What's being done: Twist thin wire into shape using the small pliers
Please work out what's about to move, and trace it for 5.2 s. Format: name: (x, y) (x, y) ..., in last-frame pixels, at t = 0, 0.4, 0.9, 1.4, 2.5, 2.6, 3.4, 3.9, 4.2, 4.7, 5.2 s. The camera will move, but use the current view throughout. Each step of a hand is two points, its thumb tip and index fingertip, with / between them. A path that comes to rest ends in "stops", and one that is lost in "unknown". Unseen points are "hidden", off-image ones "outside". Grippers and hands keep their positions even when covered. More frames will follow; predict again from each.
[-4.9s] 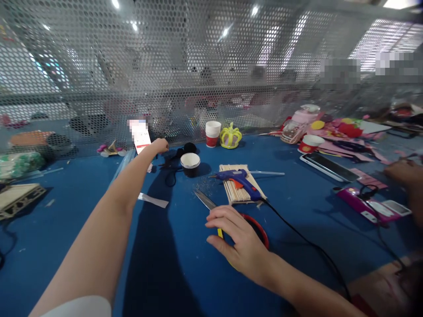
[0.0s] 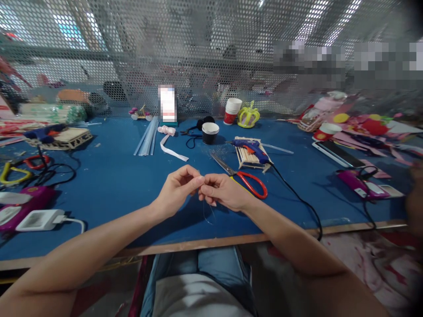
thin silver wire: (210, 208) (210, 209) (210, 210) (212, 209) (195, 175) (194, 175) (192, 174) (191, 173) (192, 173) (193, 172) (199, 182)
left hand: (205, 179)/(199, 182) (205, 179)/(200, 183) (205, 179)/(200, 182) (201, 174)/(196, 177) (185, 150)/(177, 156) (184, 150)/(178, 156) (178, 145)/(172, 151) (178, 146)/(172, 152) (178, 145)/(172, 152) (178, 146)/(172, 151) (194, 170)/(195, 158)

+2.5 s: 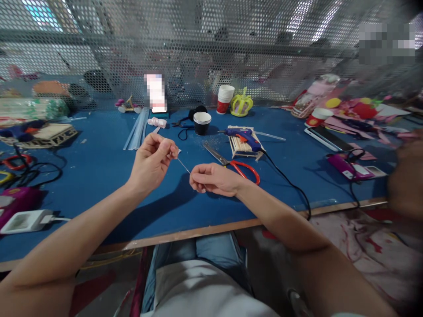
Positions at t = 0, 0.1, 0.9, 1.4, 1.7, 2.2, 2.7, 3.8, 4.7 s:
thin silver wire: (184, 166) (183, 166) (181, 165) (180, 164) (182, 164) (183, 163) (191, 173) (182, 160) (182, 158)
left hand: (171, 141)/(164, 147) (171, 140)/(165, 147) (164, 135)/(159, 142) (164, 137)/(160, 143) (165, 136)/(159, 143) (165, 137)/(160, 143) (184, 161)/(184, 148) (185, 163)/(181, 168) (183, 162)/(179, 166)
right hand: (192, 178)/(193, 183) (191, 179)/(193, 184) (192, 182)/(190, 187) (191, 176)/(189, 185) (191, 177)/(193, 183) (191, 176)/(193, 181) (195, 176)/(195, 180) (196, 116)/(196, 110) (176, 113)/(178, 112)

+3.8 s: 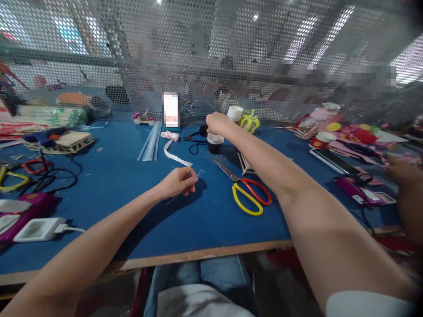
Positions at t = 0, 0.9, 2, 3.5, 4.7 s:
thin silver wire: (197, 175) (196, 173) (208, 175) (196, 164) (196, 165)
small blue-handled pliers: (194, 135) hidden (233, 165) (211, 173) (211, 173)
left hand: (201, 178)/(195, 183) (198, 177)/(193, 180) (214, 182)/(207, 188) (197, 167)/(200, 164) (198, 169)/(202, 168)
right hand: (209, 133)/(209, 127) (189, 129)/(191, 127) (227, 166)/(216, 158) (213, 184)/(212, 167) (215, 185)/(213, 170)

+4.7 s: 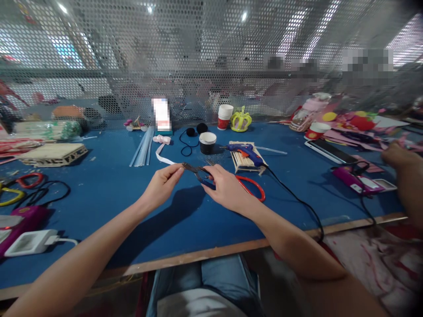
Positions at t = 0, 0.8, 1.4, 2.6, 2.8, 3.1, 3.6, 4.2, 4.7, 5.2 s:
thin silver wire: (182, 166) (181, 167) (181, 167) (180, 168) (182, 168) (180, 166) (184, 169) (180, 174) (181, 172) (174, 190)
left hand: (184, 170)/(190, 169) (179, 171)/(184, 167) (178, 171)/(182, 167) (184, 170)/(181, 175) (186, 171)/(182, 176) (185, 169)/(180, 173) (187, 172)/(183, 174) (186, 177)/(182, 178) (187, 177)/(183, 176) (184, 175)/(186, 175)
right hand: (204, 185)/(201, 171) (197, 188)/(198, 176) (197, 186)/(197, 183) (198, 186)/(198, 175) (197, 186)/(198, 176) (195, 183)/(199, 177) (199, 186)/(201, 177) (203, 189)/(199, 171) (201, 189)/(198, 172) (201, 186)/(199, 177)

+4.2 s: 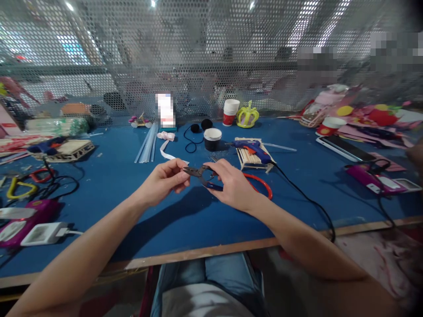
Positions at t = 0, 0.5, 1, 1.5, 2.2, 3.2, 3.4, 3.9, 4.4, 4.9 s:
thin silver wire: (184, 171) (185, 169) (178, 187) (175, 203) (189, 167) (157, 219) (146, 167) (168, 204) (165, 161) (191, 165)
small blue-handled pliers: (204, 175) (203, 174) (206, 175) (207, 176) (207, 176) (205, 176) (207, 170) (211, 171) (210, 168) (208, 172)
left hand: (191, 174)/(186, 174) (191, 173)/(187, 173) (188, 172)/(190, 172) (188, 173)/(189, 171) (190, 168)/(190, 169) (191, 168)/(192, 168) (195, 163)/(189, 170) (188, 168)/(193, 164) (193, 160)/(196, 169) (193, 167)/(191, 168)
right hand: (208, 186)/(203, 167) (205, 186)/(202, 169) (205, 184)/(204, 173) (204, 184)/(202, 178) (204, 182)/(201, 181) (204, 182)/(200, 181) (208, 180)/(205, 168) (209, 175)/(205, 175) (209, 174)/(207, 168) (207, 179)/(203, 176)

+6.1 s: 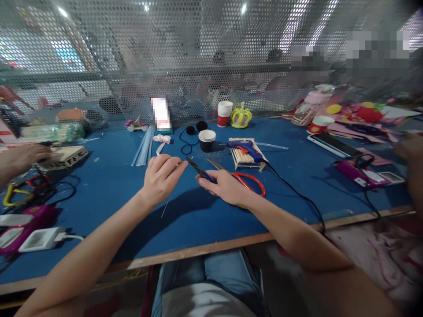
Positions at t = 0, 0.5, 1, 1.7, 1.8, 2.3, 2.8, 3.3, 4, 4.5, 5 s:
thin silver wire: (168, 201) (176, 186) (167, 202) (185, 162) (185, 160) (176, 193) (171, 201) (181, 176) (174, 199) (189, 162) (181, 184)
small blue-handled pliers: (202, 173) (206, 169) (202, 172) (205, 167) (206, 166) (204, 171) (205, 170) (205, 169) (204, 174) (208, 165) (203, 170)
left hand: (180, 169)/(188, 165) (186, 164)/(187, 167) (183, 168)/(186, 166) (181, 162)/(183, 169) (179, 165)/(181, 165) (188, 164)/(184, 172) (185, 169)/(186, 167) (186, 161)/(184, 166) (187, 170)/(188, 166) (184, 164)/(186, 167) (189, 163)/(188, 168)
right hand: (199, 179)/(198, 184) (203, 173)/(200, 171) (200, 179)/(199, 180) (204, 174)/(201, 172) (204, 172)/(201, 171) (203, 177)/(199, 171) (203, 176)/(200, 175) (203, 175)/(201, 170) (200, 178)/(200, 181) (204, 171)/(202, 172) (201, 176)/(200, 174)

